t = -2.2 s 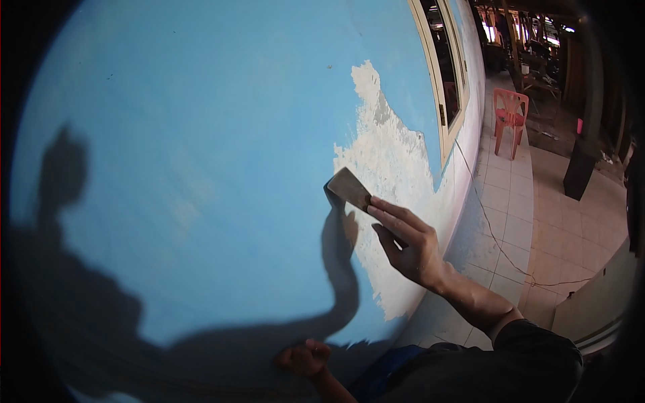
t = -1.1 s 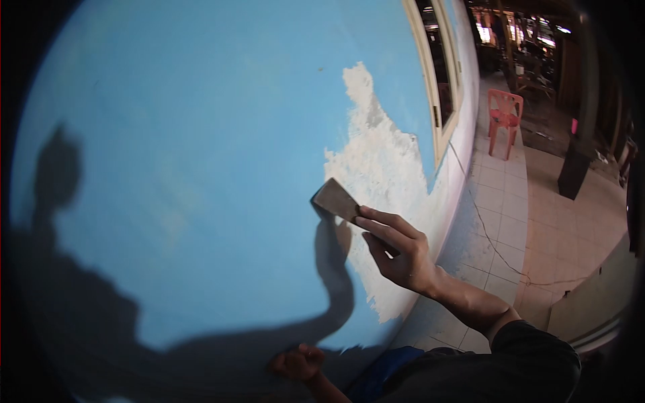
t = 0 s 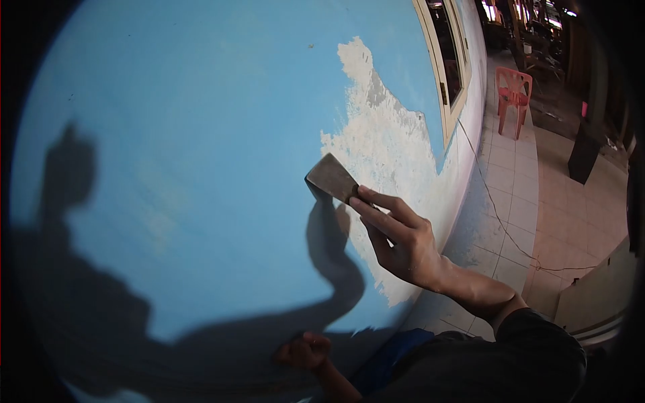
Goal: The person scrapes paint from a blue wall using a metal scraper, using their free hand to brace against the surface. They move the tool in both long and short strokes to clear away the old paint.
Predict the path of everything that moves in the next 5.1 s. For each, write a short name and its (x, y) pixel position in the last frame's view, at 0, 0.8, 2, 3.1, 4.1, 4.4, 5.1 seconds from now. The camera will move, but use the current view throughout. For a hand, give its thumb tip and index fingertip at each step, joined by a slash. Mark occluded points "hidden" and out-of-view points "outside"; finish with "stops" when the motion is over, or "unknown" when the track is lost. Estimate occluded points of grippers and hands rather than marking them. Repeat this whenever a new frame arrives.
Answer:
metal paint scraper: (352, 192) (361, 180) (369, 141) (355, 145) (371, 175) (373, 157) (369, 132)
left hand: (303, 334)/(308, 347) (286, 343)/(288, 344) (140, 156)/(146, 158) (155, 162)/(160, 171) (167, 162)/(171, 180) stops
right hand: (371, 218)/(355, 197) (382, 209)/(366, 187) (391, 181)/(372, 152) (380, 187)/(363, 159) (392, 199)/(373, 173) (392, 185)/(375, 159) (393, 171)/(373, 141)

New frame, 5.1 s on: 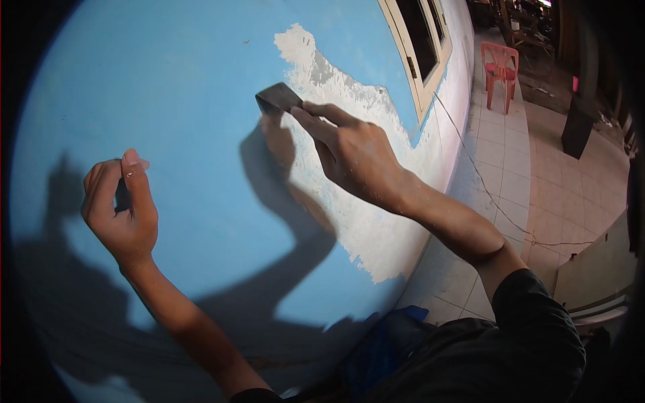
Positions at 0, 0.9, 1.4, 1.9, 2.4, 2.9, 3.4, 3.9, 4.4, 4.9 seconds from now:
metal paint scraper: (298, 107) (314, 134) (312, 129) (305, 120) (308, 139) (298, 113) (301, 145) (302, 128) (289, 124) (295, 144)
right hand: (326, 140)/(302, 114) (340, 161)/(318, 133) (340, 161)/(317, 136) (332, 151)/(307, 127) (332, 164)/(308, 142) (325, 145)/(302, 123) (326, 165)/(302, 144) (328, 157)/(304, 135) (319, 155)/(294, 131) (323, 171)/(297, 150)

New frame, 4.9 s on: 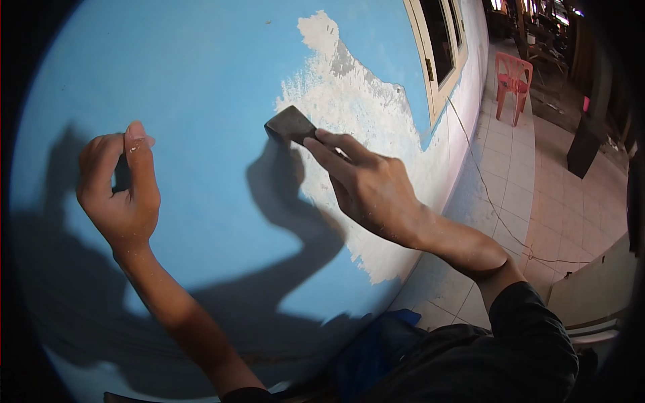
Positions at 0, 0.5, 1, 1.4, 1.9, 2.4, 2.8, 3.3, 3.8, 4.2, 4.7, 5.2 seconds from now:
metal paint scraper: (312, 135) (304, 107) (307, 137) (307, 118) (306, 101) (316, 125) (324, 111) (328, 91) (334, 113) (331, 117) (332, 120) (473, 281)
left hand: (137, 130)/(141, 140) (138, 128)/(143, 144) (136, 129)/(141, 139) (137, 131)/(141, 141) (135, 131)/(141, 140) (135, 130)/(142, 144) (139, 133)/(143, 149) (142, 128)/(139, 159) (143, 128)/(139, 156) (147, 127)/(143, 155) (152, 128)/(147, 156) (167, 176)/(176, 197)
right hand: (340, 167)/(314, 141) (334, 150)/(307, 121) (336, 166)/(306, 139) (335, 153)/(307, 127) (335, 139)/(308, 112) (340, 152)/(314, 127) (345, 140)/(324, 116) (354, 127)/(331, 103) (358, 138)/(336, 116) (356, 145)/(333, 123) (358, 147)/(335, 124) (475, 292)/(470, 279)

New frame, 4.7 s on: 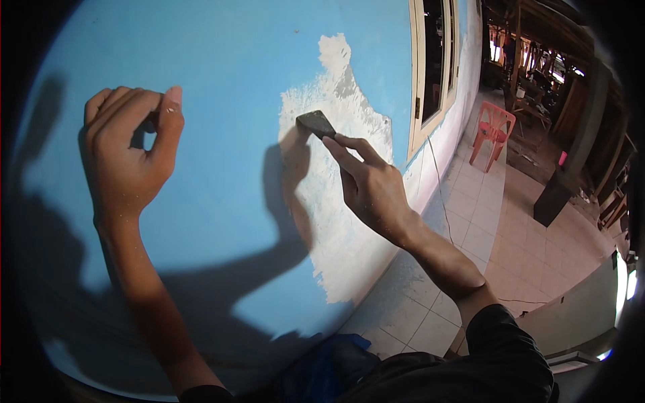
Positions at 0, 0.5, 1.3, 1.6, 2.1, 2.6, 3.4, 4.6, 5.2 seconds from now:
metal paint scraper: (331, 136) (429, 310) (370, 323) (333, 301) (314, 275) (313, 262) (314, 265) (313, 283) (312, 285)
left hand: (175, 94)/(160, 121) (176, 147)/(178, 171) (372, 318)/(377, 325) (332, 294)/(343, 300) (318, 268)/(322, 269) (311, 255)/(323, 263) (313, 258)/(326, 269) (312, 271)/(324, 281) (311, 276)/(322, 282)
right hand: (348, 165)/(333, 140) (430, 320)/(426, 307) (382, 332)/(382, 307) (394, 329)/(394, 315) (435, 352)/(436, 347) (437, 321)/(438, 317) (432, 331)/(434, 327) (426, 330)/(425, 329) (399, 309)/(401, 320)

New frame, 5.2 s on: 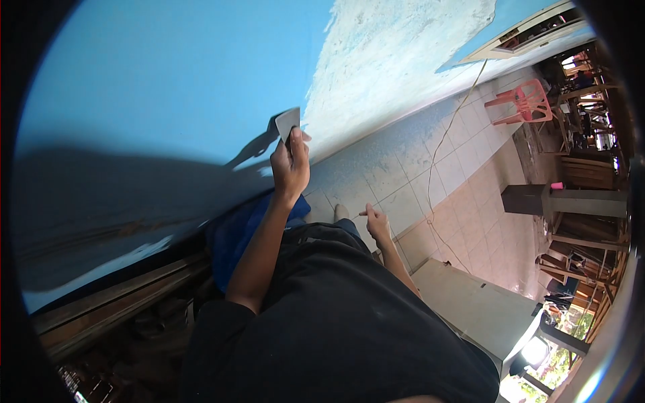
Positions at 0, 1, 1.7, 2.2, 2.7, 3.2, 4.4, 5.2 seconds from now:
metal paint scraper: (291, 143) (298, 130) (298, 132) (300, 129) (299, 136) (303, 122) (301, 128) (302, 129)
left hand: (296, 131)/(306, 144) (304, 119)/(312, 134) (306, 120)/(314, 135) (307, 117)/(313, 134) (305, 120)/(312, 135) (308, 111)/(316, 128) stops
right hand: (368, 205)/(362, 216) (372, 242)/(372, 243) (372, 240)/(373, 241) (376, 241)/(377, 241) (377, 235)/(377, 236) (381, 233)/(381, 234) stops

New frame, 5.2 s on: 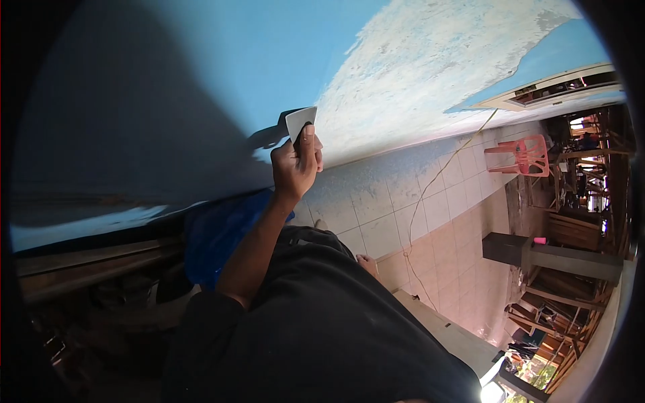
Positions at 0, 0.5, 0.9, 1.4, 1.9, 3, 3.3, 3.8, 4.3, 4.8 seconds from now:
metal paint scraper: (301, 143) (304, 126) (305, 117) (303, 126) (305, 123) (323, 99) (319, 105) (320, 98) (313, 104) (309, 112)
left hand: (313, 127)/(319, 148) (315, 113)/(321, 140) (317, 107)/(324, 133) (318, 112)/(323, 136) (321, 106)/(325, 132) (348, 81)/(346, 115) (345, 87)/(344, 117) (339, 91)/(340, 120) (334, 93)/(338, 117) (331, 93)/(337, 124)
right hand: (357, 254)/(357, 255) (355, 257)/(354, 258) (352, 258)/(352, 259) (353, 262)/(353, 262) stops

